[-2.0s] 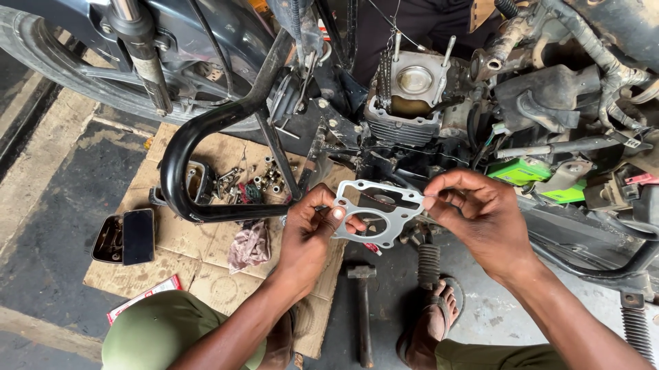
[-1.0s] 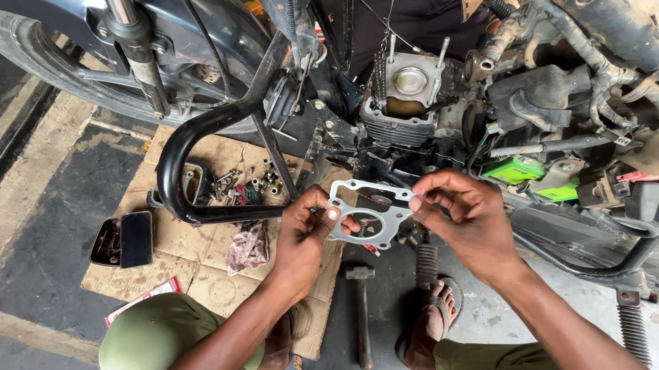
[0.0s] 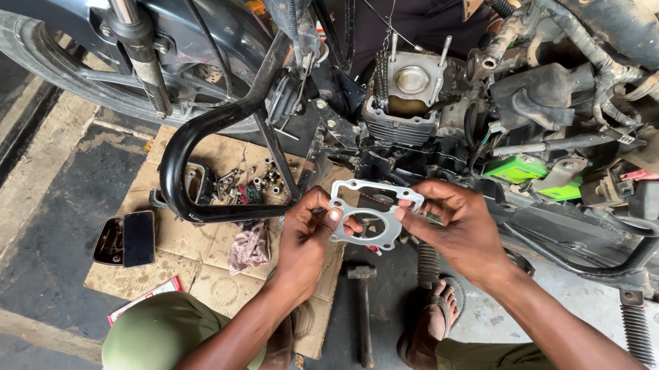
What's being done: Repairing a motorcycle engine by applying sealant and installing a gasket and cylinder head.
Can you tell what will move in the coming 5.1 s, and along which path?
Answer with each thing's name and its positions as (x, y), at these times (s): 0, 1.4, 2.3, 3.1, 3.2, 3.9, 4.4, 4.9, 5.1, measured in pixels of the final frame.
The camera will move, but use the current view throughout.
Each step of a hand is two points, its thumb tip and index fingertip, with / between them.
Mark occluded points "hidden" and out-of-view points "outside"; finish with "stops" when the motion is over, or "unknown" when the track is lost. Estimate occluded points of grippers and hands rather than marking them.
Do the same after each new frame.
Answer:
silver metal head gasket: (374, 213) (371, 211) (399, 218) (390, 213) (389, 213) (370, 203) stops
left hand: (342, 209)/(340, 220) (340, 209)/(338, 219) (363, 222)/(360, 231) (354, 215)/(353, 225) (355, 215)/(354, 226) (338, 204)/(339, 213) (336, 204)/(337, 212) (338, 209)/(338, 218) (337, 208)/(336, 218)
right hand: (400, 217)/(399, 205) (420, 204)/(421, 194) (387, 226)/(388, 203) (392, 220)/(407, 182) (390, 220)/(404, 183) (395, 215)/(403, 189) (389, 222)/(399, 191) (384, 235)/(388, 193) (393, 225)/(397, 199)

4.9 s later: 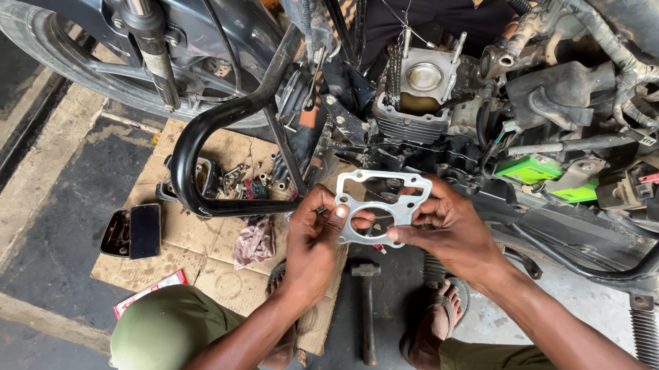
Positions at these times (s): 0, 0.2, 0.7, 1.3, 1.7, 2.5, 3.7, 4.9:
silver metal head gasket: (379, 207) (375, 203) (379, 204) (331, 151) (336, 161) (348, 160) (353, 176) (398, 243)
left hand: (346, 206)/(346, 216) (345, 206)/(344, 216) (349, 209)/(351, 217) (316, 185)/(319, 179) (325, 192)/(331, 181) (327, 195)/(333, 185) (326, 195)/(330, 190) (380, 244)/(385, 235)
right hand: (392, 234)/(397, 192) (402, 224)/(406, 197) (402, 220)/(411, 183) (415, 227)/(421, 170) (409, 247)/(380, 193) (424, 244)/(390, 181) (441, 227)/(455, 175) (414, 236)/(418, 179)

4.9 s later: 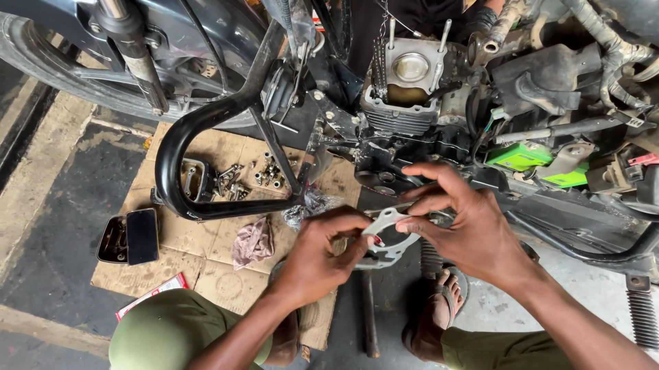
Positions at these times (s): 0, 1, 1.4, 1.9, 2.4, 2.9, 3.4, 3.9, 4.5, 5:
silver metal head gasket: (385, 236) (397, 262) (395, 266) (367, 263) (363, 274) (353, 269) (372, 278) (358, 270) stops
left hand: (368, 239)/(372, 229) (352, 271)/(385, 251) (350, 273)/(382, 253) (355, 233)/(362, 232) (350, 238)/(357, 240) (342, 232)/(347, 236) (358, 241)/(363, 241) (343, 231)/(347, 232) (343, 232)/(349, 238) (346, 235)/(352, 239)
right hand: (400, 228)/(401, 171) (401, 288)/(385, 224) (402, 286)/(381, 225) (419, 257)/(383, 208) (438, 269)/(378, 260) (461, 251)/(399, 247) (436, 280)/(405, 290) (429, 271)/(409, 290) (438, 271)/(419, 292) (433, 276)/(424, 298)

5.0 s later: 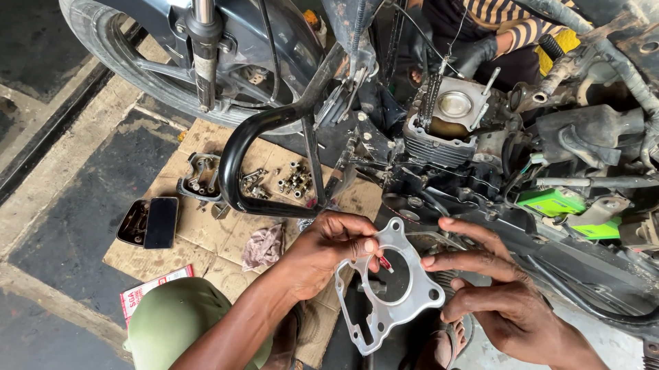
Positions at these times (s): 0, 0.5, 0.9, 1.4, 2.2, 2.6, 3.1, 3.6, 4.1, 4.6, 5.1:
silver metal head gasket: (386, 285) (387, 271) (390, 277) (395, 246) (409, 250) (409, 247) (409, 244) (415, 267) (396, 235) (404, 232) (424, 255)
left hand: (379, 247)/(382, 252) (373, 246)/(380, 252) (372, 247)/(379, 247) (378, 238)/(375, 243) (389, 248)/(386, 248) (396, 258)/(394, 259) (390, 249)/(389, 252) (401, 273)/(400, 264) (376, 238)/(370, 248) (386, 265)/(388, 261) (405, 295)/(411, 285)
right hand: (456, 299)/(448, 319) (478, 300)/(466, 295) (471, 301)/(461, 287) (445, 280)/(476, 214) (432, 290)/(442, 228) (424, 286)/(433, 221) (458, 276)/(466, 204) (451, 272)/(464, 205) (567, 218)/(461, 183) (516, 256)/(484, 184) (489, 280)/(490, 191)

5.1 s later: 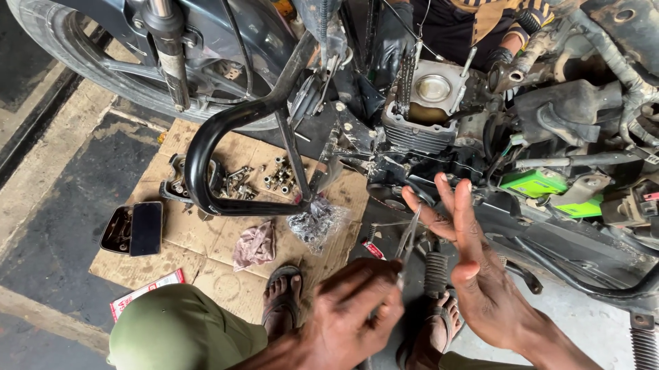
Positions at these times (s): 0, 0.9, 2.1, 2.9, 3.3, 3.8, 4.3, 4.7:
silver metal head gasket: (408, 245) (405, 258) (397, 279) (238, 178) (255, 188) (359, 198) (361, 197) (367, 198)
crumpled pink rag: (254, 246) (254, 246) (254, 246) hidden hidden hidden hidden (265, 257)
left hand: (389, 287)/(395, 276) (373, 276)/(377, 272) (366, 253)/(372, 254) (201, 189)/(204, 181) (218, 201)/(213, 199) (329, 190)/(323, 199) (326, 187)/(324, 198) (329, 192)/(330, 189)
right hand: (469, 269)/(470, 175) (512, 249)/(506, 148) (433, 263)/(441, 180) (296, 269)/(288, 248) (308, 228)/(304, 212) (318, 223)/(312, 218) (292, 274)/(291, 255) (283, 295)/(277, 276)

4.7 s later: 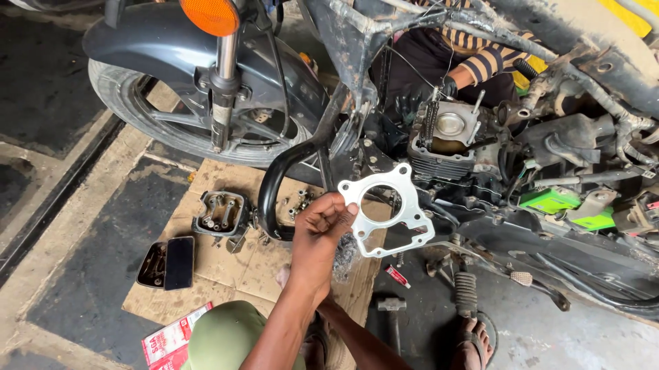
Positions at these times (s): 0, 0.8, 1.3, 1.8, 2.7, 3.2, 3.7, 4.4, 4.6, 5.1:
silver metal head gasket: (385, 211) (405, 219) (407, 224) (405, 227) (426, 240) (404, 217) (403, 219) (399, 221) (395, 218) (394, 218)
left hand: (354, 207)/(353, 204) (376, 209)/(380, 208) (379, 220)/(380, 219) (374, 225)/(376, 221) (391, 240)/(392, 236) (381, 235)/(381, 229) (380, 235)/(380, 229) (376, 234)/(375, 235) (372, 232)/(371, 233) (364, 230)/(360, 235)
right hand: (302, 312)/(295, 295) (448, 252)/(426, 237) (453, 225)/(426, 233) (446, 243)/(430, 234) (434, 258)/(428, 239) (427, 281)/(422, 237) (410, 299)/(404, 236) (419, 285)/(420, 215) (416, 297)/(414, 229) (452, 259)/(446, 236)

